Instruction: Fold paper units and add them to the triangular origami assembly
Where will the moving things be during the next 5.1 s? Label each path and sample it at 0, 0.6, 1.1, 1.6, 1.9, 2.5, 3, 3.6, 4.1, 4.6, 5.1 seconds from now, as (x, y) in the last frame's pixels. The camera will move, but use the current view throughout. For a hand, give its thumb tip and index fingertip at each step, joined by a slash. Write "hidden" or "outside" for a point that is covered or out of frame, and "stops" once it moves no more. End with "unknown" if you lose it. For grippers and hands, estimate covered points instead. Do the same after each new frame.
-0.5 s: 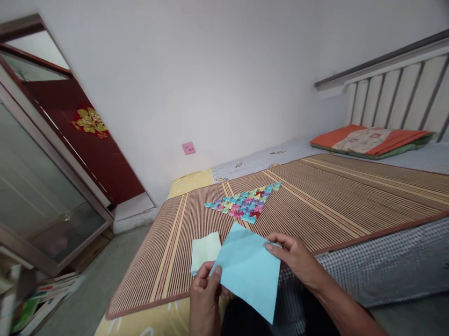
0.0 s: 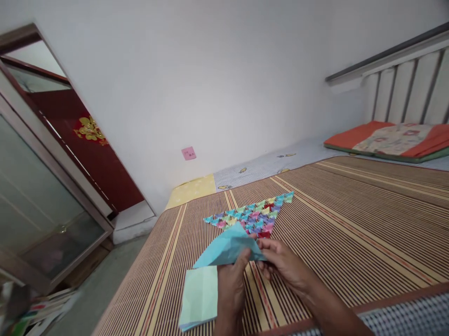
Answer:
light blue origami paper: (232, 247) (240, 233) (249, 236) (252, 241) (267, 231) (255, 236) (242, 229) (244, 231) (242, 234) (241, 236) (244, 237)
left hand: (241, 243)/(239, 235) (233, 229)/(235, 222) (245, 235)/(242, 230) (259, 233)/(253, 232) (250, 232)/(252, 240) (250, 236)/(249, 252) (243, 233)/(243, 238) (252, 233)/(248, 230) (249, 233)/(242, 229) (250, 233)/(249, 237) (255, 234)/(251, 239)
right hand: (252, 249)/(257, 257) (257, 232)/(258, 238) (259, 222)/(258, 228) (259, 224)/(262, 233) (273, 214)/(275, 225) (268, 219)/(262, 217) (257, 230)/(264, 241) (257, 224)/(264, 235) (257, 226)/(263, 236) (255, 229)/(262, 232) (256, 224)/(263, 236)

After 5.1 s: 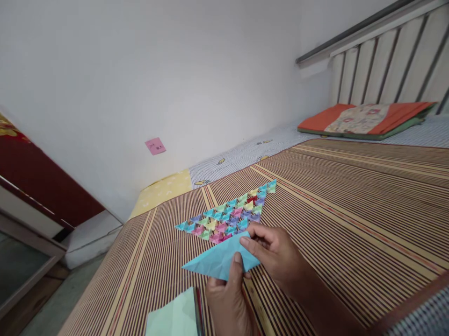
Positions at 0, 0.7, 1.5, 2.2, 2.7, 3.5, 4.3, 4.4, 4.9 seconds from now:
light blue origami paper: (224, 259) (227, 256) (224, 257) (241, 244) (238, 237) (235, 251) (243, 260) (244, 261) (228, 257)
left hand: (240, 250)/(235, 254) (240, 249)/(240, 247) (237, 249)/(234, 248) (246, 253)/(245, 251) (231, 257)/(232, 258) (238, 253)/(236, 241) (248, 254)/(245, 244) (251, 255)/(248, 246) (232, 251)/(229, 245)
right hand: (240, 238)/(250, 253) (241, 233)/(253, 248) (240, 246)/(243, 249) (245, 248)/(239, 239) (243, 235)/(251, 245) (244, 250)/(256, 256) (240, 246)/(248, 253) (240, 246)/(250, 254) (239, 253)/(254, 265)

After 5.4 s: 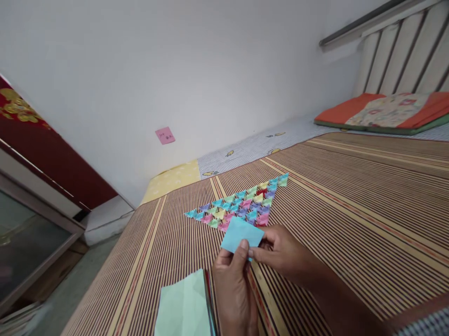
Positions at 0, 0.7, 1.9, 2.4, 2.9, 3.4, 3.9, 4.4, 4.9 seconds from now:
light blue origami paper: (242, 237) (246, 239) (247, 238) (238, 233) (230, 235) (241, 236) (243, 236) (241, 236) (237, 237)
left hand: (250, 239)/(242, 232) (257, 242)/(251, 231) (260, 245)/(255, 235) (244, 240)/(237, 235) (237, 238)/(229, 238) (250, 237)/(245, 230) (240, 237)/(241, 237) (246, 238)/(241, 246) (233, 240)/(232, 245)
right hand: (241, 254)/(245, 258) (261, 233)/(257, 231) (261, 237)/(259, 245) (252, 242)/(244, 249) (259, 224)/(256, 225) (250, 228)/(257, 233) (252, 238)/(253, 235) (248, 244)/(262, 244) (252, 254)/(257, 257)

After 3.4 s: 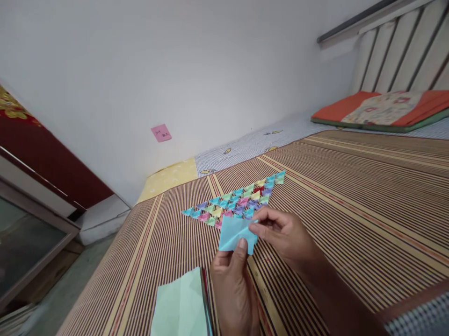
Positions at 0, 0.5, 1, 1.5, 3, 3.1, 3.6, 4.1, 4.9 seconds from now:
light blue origami paper: (238, 234) (240, 233) (237, 234) (234, 235) (247, 238) (245, 237) (241, 230) (241, 234) (247, 244)
left hand: (247, 235)/(241, 228) (237, 235)/(238, 235) (243, 236)/(238, 244) (230, 238)/(228, 243) (246, 244)/(244, 252) (240, 241)/(234, 230) (231, 234)/(231, 230) (240, 235)/(238, 234) (238, 239)/(238, 240)
right hand: (247, 226)/(254, 230) (249, 236)/(250, 233) (245, 241)/(259, 241) (248, 251)/(254, 254) (245, 237)/(251, 243) (245, 234)/(249, 241) (247, 229)/(248, 239) (245, 231)/(249, 243) (244, 241)/(252, 255)

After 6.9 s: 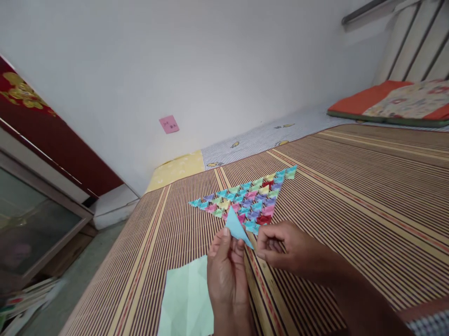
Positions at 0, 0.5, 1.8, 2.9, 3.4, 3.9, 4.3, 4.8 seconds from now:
light blue origami paper: (236, 228) (258, 226) (272, 236) (237, 224) (239, 230) (247, 228) (241, 226) (243, 239)
left hand: (230, 230)/(226, 232) (260, 227)/(247, 228) (264, 233)/(262, 240) (235, 230)/(227, 226) (238, 231)/(222, 220) (243, 232)/(245, 244) (238, 231)/(240, 243) (235, 227)/(238, 229)
right hand: (258, 250)/(266, 256) (257, 219)/(263, 228) (268, 206)/(275, 225) (254, 227)/(248, 217) (252, 225)/(250, 229) (250, 227)/(256, 237) (260, 223)/(266, 237) (250, 236)/(248, 227)

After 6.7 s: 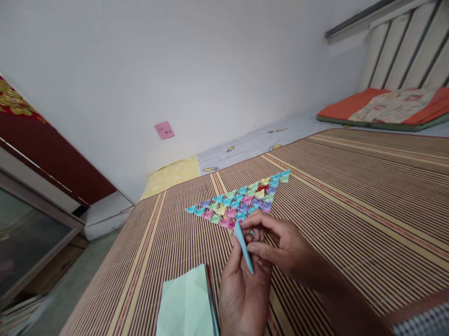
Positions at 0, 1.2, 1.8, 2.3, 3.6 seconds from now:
light blue origami paper: (243, 245) (257, 246) (237, 247) (250, 243) (245, 243)
left hand: (234, 241)/(242, 225) (242, 242)/(245, 238) (240, 243)/(228, 221) (261, 243)/(262, 233) (253, 244)/(257, 239)
right hand: (250, 246)/(240, 231) (248, 238)/(245, 243) (254, 234)/(237, 232) (251, 227)/(253, 240) (248, 231)/(248, 237)

